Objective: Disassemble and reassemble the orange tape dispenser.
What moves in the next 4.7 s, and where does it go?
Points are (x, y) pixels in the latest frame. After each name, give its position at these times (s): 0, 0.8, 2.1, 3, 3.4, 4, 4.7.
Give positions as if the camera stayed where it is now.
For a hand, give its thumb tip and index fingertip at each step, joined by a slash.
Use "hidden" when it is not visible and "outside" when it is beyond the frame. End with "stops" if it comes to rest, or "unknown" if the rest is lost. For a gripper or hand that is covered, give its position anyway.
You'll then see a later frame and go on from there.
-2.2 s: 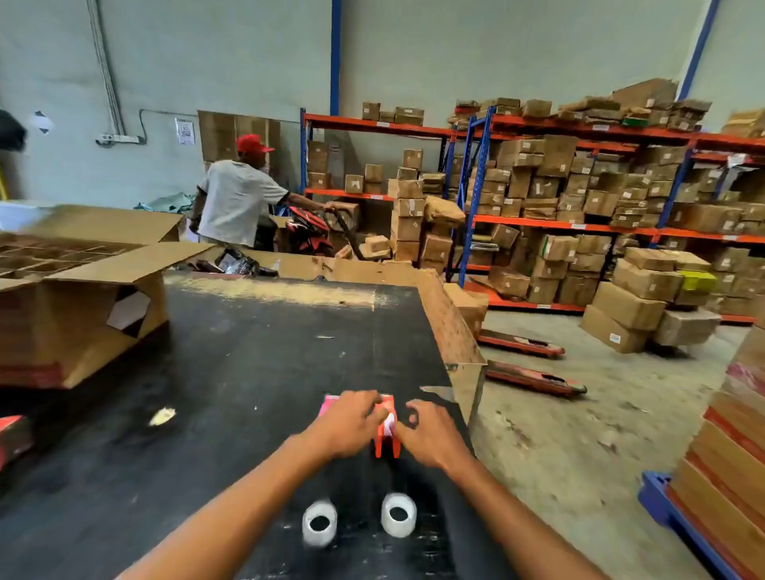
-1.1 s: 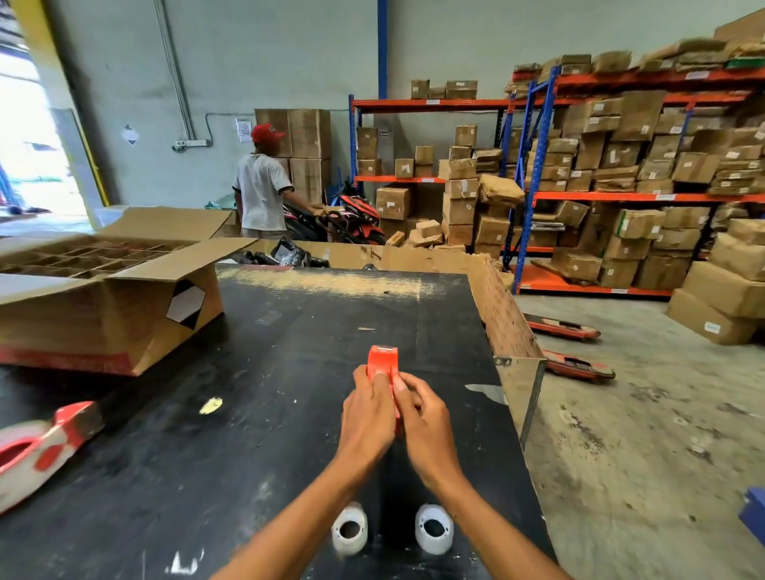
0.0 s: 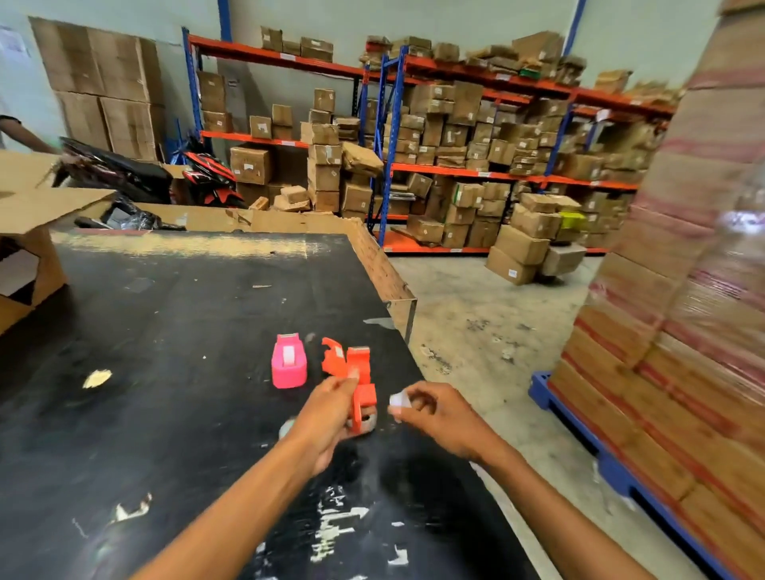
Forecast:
orange tape dispenser body: (361, 387) (289, 370) (326, 360) (340, 350) (336, 342) (354, 355) (360, 369)
orange dispenser side cover: (333, 358) (333, 358) (346, 356) (352, 357) (348, 348) (366, 360) (371, 373)
clear tape roll: (367, 420) (324, 375) (330, 368) (340, 364) (340, 356) (357, 366) (360, 383)
white tape core ring: (399, 402) (421, 441) stops
left hand: (356, 370)/(369, 385) (287, 363)/(299, 370) (316, 358)/(329, 364) (328, 349)/(339, 339) (330, 339)/(333, 325) (349, 343)/(345, 324) (367, 374)/(359, 334)
right hand: (390, 408)/(396, 408) (324, 381)/(324, 346) (341, 355)/(335, 342) (350, 357)/(337, 346) (341, 337)/(335, 324) (358, 322)/(361, 321) (355, 323)/(358, 331)

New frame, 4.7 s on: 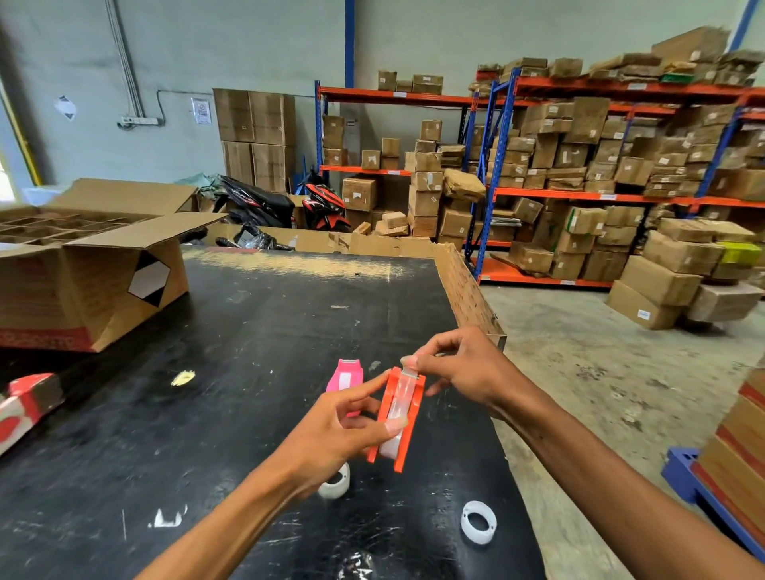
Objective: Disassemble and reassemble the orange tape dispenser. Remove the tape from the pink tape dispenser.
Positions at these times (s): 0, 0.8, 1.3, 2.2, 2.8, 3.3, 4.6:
orange tape dispenser body: (396, 417) (406, 385) (402, 383) (384, 366) (397, 389) stops
orange dispenser side cover: (410, 425) (418, 389) (411, 385) (410, 389) stops
pink tape dispenser: (344, 380) (344, 380) (344, 380) (330, 377) (328, 380) (331, 384) (349, 392)
clear tape roll: (393, 435) (409, 390) (404, 386) stops
white tape core ring: (345, 380) (345, 380) (345, 380) (344, 382) (350, 383) (348, 367) (393, 432)
small white tape spindle: hidden hidden hidden hidden hidden (342, 364) (386, 436)
left hand: (406, 424)/(406, 373) (408, 373)/(403, 385) (398, 365)/(388, 375) (357, 398)/(342, 395) (344, 399)/(335, 401) (349, 398)/(335, 399) (382, 427)/(394, 418)
right hand: (405, 359)/(409, 368) (419, 375)/(407, 375) (420, 367)/(408, 367) (363, 365)/(376, 353) (347, 376)/(355, 388) (336, 356)/(349, 365) (386, 438)/(392, 435)

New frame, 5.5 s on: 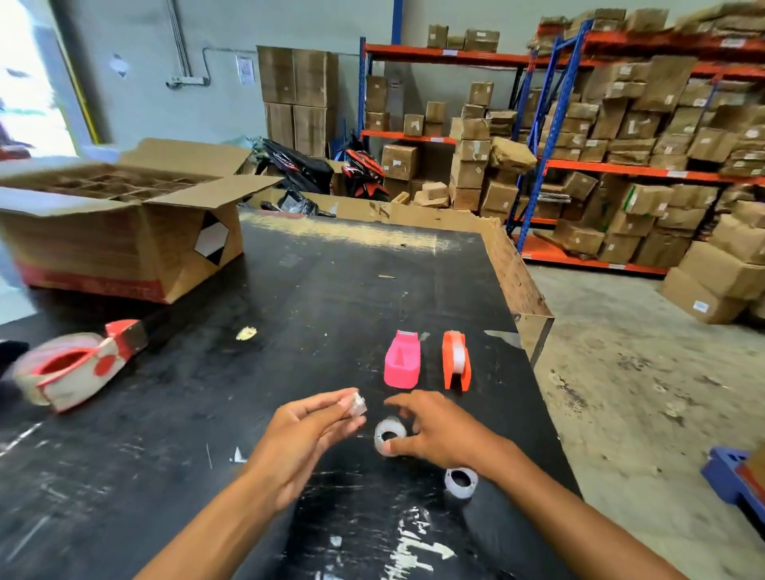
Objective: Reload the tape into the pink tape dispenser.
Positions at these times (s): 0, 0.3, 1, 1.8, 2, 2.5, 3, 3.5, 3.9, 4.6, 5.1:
clear tape roll: (390, 435) (372, 398) (366, 385) (403, 340) (402, 348) (400, 355) (402, 355) (401, 357) (404, 351) stops
small white tape spindle: (356, 404) (336, 396) (359, 385) (397, 342) hidden hidden hidden hidden hidden hidden hidden
left hand: (351, 400)/(359, 391) (330, 393)/(338, 391) (351, 377)/(369, 379) (392, 349)/(399, 338) (392, 349)/(401, 345) (393, 349)/(396, 340) (393, 351)/(395, 340) (393, 351)/(395, 341) (392, 354)/(395, 335) (390, 359)/(399, 344) (395, 356)/(404, 325)
right hand: (382, 445)/(383, 400) (364, 412)/(367, 366) (359, 404)/(367, 372) (395, 353)/(399, 330) (393, 357)/(401, 350) (401, 354)/(397, 354) (399, 345)/(403, 347) (399, 352)/(399, 344) (404, 324)/(407, 325) (403, 332)/(401, 335) (418, 310)/(417, 320)

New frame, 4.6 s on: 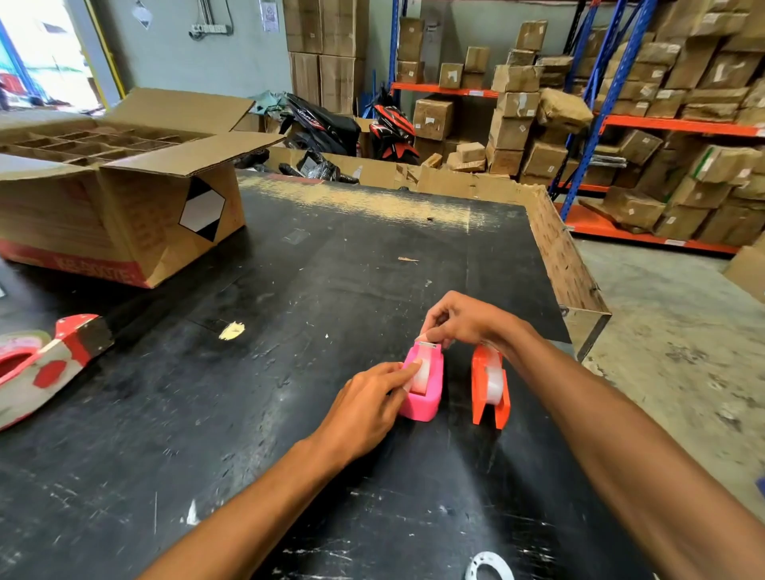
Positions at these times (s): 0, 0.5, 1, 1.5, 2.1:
white tape core ring: outside outside outside outside (362, 383)
white tape core ring: (489, 569) (489, 569) (489, 569) (449, 533) (302, 374)
left hand: (404, 382)/(417, 360) (411, 379)/(425, 339) (433, 404)/(440, 376) (457, 568)/(472, 510) (307, 378)/(310, 345)
right hand: (425, 341)/(421, 344) (445, 315)/(444, 328) (555, 462)/(552, 459) outside/(498, 540) (351, 391)/(355, 366)

